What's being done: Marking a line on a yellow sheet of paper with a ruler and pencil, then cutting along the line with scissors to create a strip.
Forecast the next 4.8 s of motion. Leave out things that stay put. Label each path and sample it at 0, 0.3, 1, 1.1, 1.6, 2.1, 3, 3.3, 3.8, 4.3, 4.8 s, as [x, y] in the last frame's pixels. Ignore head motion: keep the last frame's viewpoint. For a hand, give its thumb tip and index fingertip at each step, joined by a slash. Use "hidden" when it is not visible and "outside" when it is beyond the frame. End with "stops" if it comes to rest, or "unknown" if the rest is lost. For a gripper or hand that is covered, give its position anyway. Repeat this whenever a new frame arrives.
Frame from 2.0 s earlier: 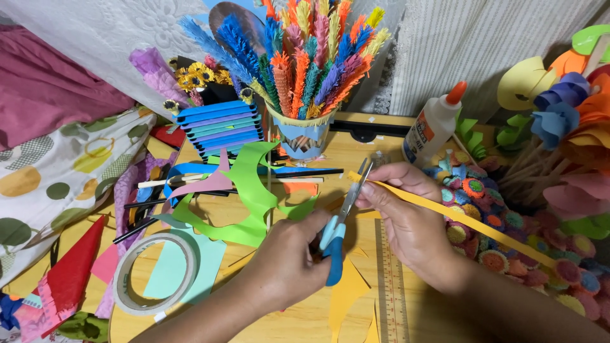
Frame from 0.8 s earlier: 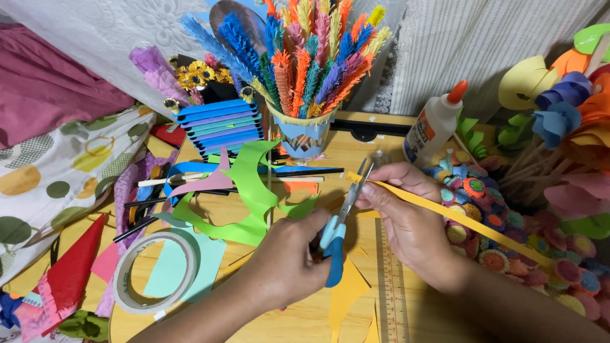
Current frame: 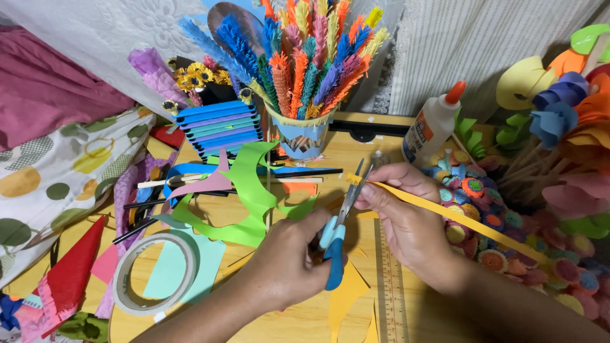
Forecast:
left hand: [338, 257]/[337, 244] [329, 252]/[331, 242] [331, 256]/[330, 247] [331, 250]/[327, 245] [333, 251]/[328, 246] [326, 251]/[327, 243] [328, 252]/[330, 243] [333, 255]/[328, 249] [332, 253]/[327, 249] [330, 250]/[325, 245] [330, 250]/[330, 242]

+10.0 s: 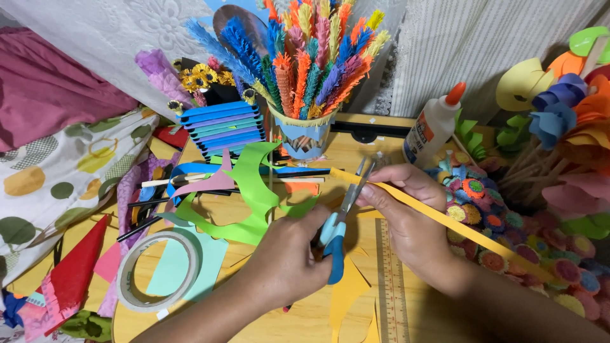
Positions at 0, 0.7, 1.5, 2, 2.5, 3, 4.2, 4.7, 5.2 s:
yellow paper strip: [443, 219] [440, 215] [436, 210] stops

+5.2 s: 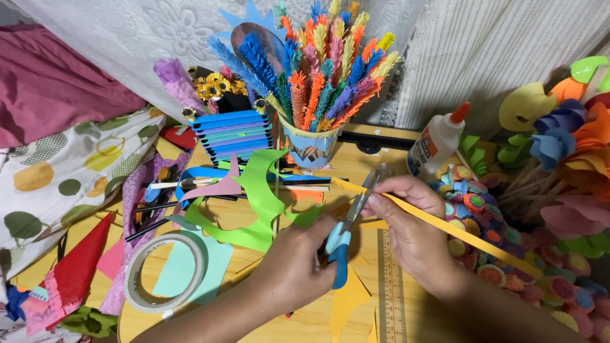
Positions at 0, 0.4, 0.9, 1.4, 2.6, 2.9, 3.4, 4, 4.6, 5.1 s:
yellow paper strip: [437, 223] [438, 223] [437, 226] [436, 226] [432, 223] [430, 222] [429, 220] stops

